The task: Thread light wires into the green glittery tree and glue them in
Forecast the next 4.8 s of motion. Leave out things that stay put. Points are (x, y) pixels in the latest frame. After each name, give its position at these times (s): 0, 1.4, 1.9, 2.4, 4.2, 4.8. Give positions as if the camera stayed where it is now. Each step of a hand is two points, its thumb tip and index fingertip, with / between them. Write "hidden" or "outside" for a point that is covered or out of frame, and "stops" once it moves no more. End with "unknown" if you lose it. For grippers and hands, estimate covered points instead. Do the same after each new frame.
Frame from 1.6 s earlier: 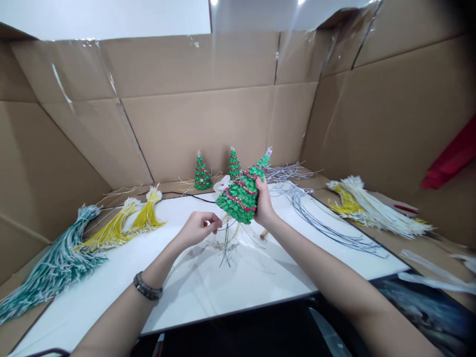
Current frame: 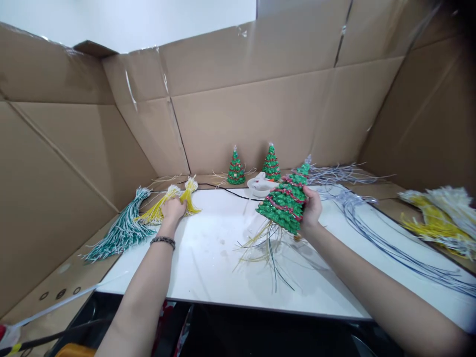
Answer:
green glittery Christmas tree: (287, 199) (287, 201) (290, 207) (291, 210) (326, 188) (290, 199)
left hand: (186, 199)/(181, 198) (178, 191)/(169, 189) (178, 184)/(171, 185) (171, 181)/(167, 181) unknown
right hand: (304, 185)/(291, 184) (302, 183)/(279, 178) (306, 185)/(293, 188) (308, 188)/(280, 178) (346, 170)/(313, 157) (305, 180)/(283, 177)

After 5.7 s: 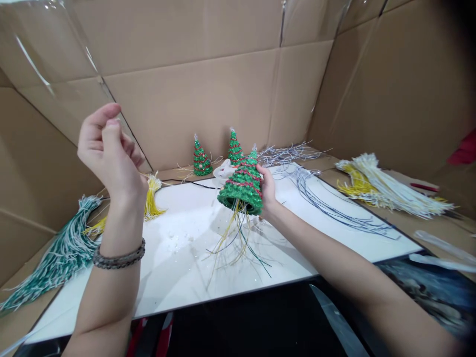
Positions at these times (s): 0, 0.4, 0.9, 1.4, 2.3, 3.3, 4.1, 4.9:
green glittery Christmas tree: (244, 184) (245, 181) (241, 186) (240, 187) (240, 188) (238, 189) stops
left hand: (122, 119)/(119, 114) (218, 192)/(218, 196) (234, 218)/(230, 226) (233, 218)/(227, 220) (233, 219)/(229, 225) (236, 226)/(225, 225) (235, 230)/(229, 231) (238, 226)/(233, 226)
right hand: (255, 165)/(244, 169) (258, 159)/(249, 163) (252, 163)/(246, 170) (251, 165)/(245, 171) (251, 166)/(244, 171) (249, 167)/(240, 174) stops

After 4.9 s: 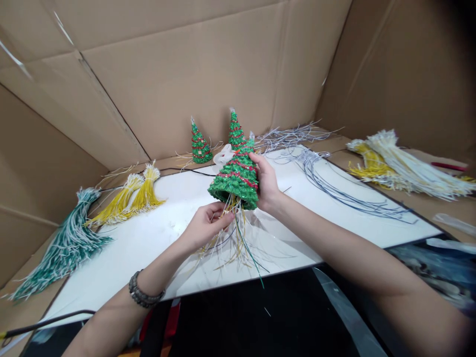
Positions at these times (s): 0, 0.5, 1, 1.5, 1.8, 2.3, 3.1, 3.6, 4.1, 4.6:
green glittery Christmas tree: (238, 178) (236, 180) (235, 180) (238, 177) (248, 170) (244, 170) (239, 177) (235, 180) (233, 183) (242, 182)
yellow and white light wire: hidden hidden hidden hidden hidden (143, 97) (143, 140) (145, 158) (155, 153) (158, 141)
left hand: (240, 215)/(235, 214) (240, 219)/(232, 221) (246, 223)/(237, 222) (240, 224)/(234, 221) (193, 183)/(201, 178) (135, 87)/(154, 69) (179, 133)/(190, 131) (179, 172)/(190, 181) (189, 177)/(198, 181) (187, 175)/(193, 175)
right hand: (249, 153)/(242, 161) (245, 155)/(237, 163) (243, 156)/(235, 163) (247, 154)/(237, 159) (259, 147)/(243, 151) (255, 149)/(244, 154) (245, 157)/(242, 156) (235, 159)/(240, 160) (232, 163)/(234, 162) (253, 158)/(231, 159)

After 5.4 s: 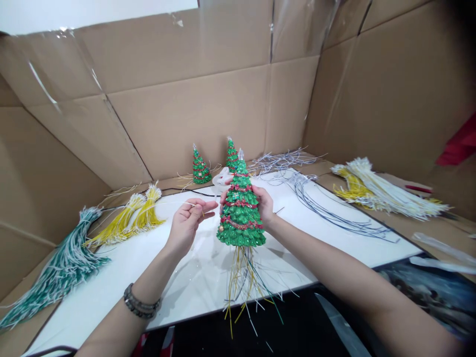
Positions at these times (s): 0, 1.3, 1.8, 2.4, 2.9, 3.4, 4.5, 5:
yellow and white light wire: (192, 207) (175, 202) (179, 198) (153, 237) (224, 276) (210, 269) (202, 263) (204, 268)
left hand: (203, 203)/(205, 205) (205, 207)/(202, 211) (206, 207)/(201, 213) (209, 211)/(193, 212) (218, 221)/(213, 221) (221, 228)/(221, 228) (227, 230)/(228, 230) (224, 228)/(227, 231)

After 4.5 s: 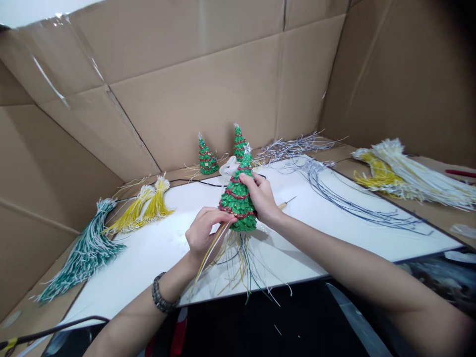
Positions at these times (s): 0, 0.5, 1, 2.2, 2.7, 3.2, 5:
yellow and white light wire: (208, 253) (210, 258) (225, 260) (216, 265) (218, 272) (221, 279) (174, 254)
left hand: (234, 220)/(234, 220) (230, 218)/(233, 221) (233, 219)/(234, 222) (226, 227)/(229, 236) unknown
right hand: (239, 174)/(237, 179) (242, 172)/(240, 176) (245, 170)/(242, 174) (245, 170)/(244, 178) (250, 172)/(233, 180) (251, 175)/(232, 182) (241, 175)/(237, 180)

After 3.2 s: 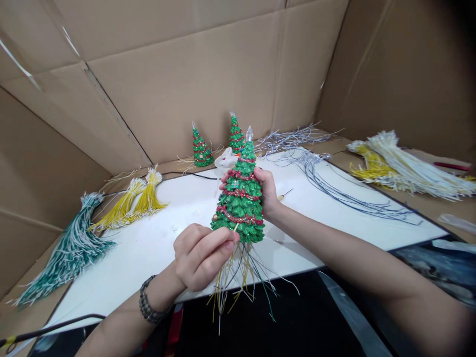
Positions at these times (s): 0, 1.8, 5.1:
green glittery Christmas tree: (240, 196) (239, 192) (239, 186)
yellow and white light wire: (219, 278) (168, 253) hidden
left hand: (228, 241)/(232, 246) (227, 217)/(225, 217) (226, 206)/(219, 206)
right hand: (250, 167)/(229, 174) (240, 166)/(234, 172) (260, 160)/(248, 161)

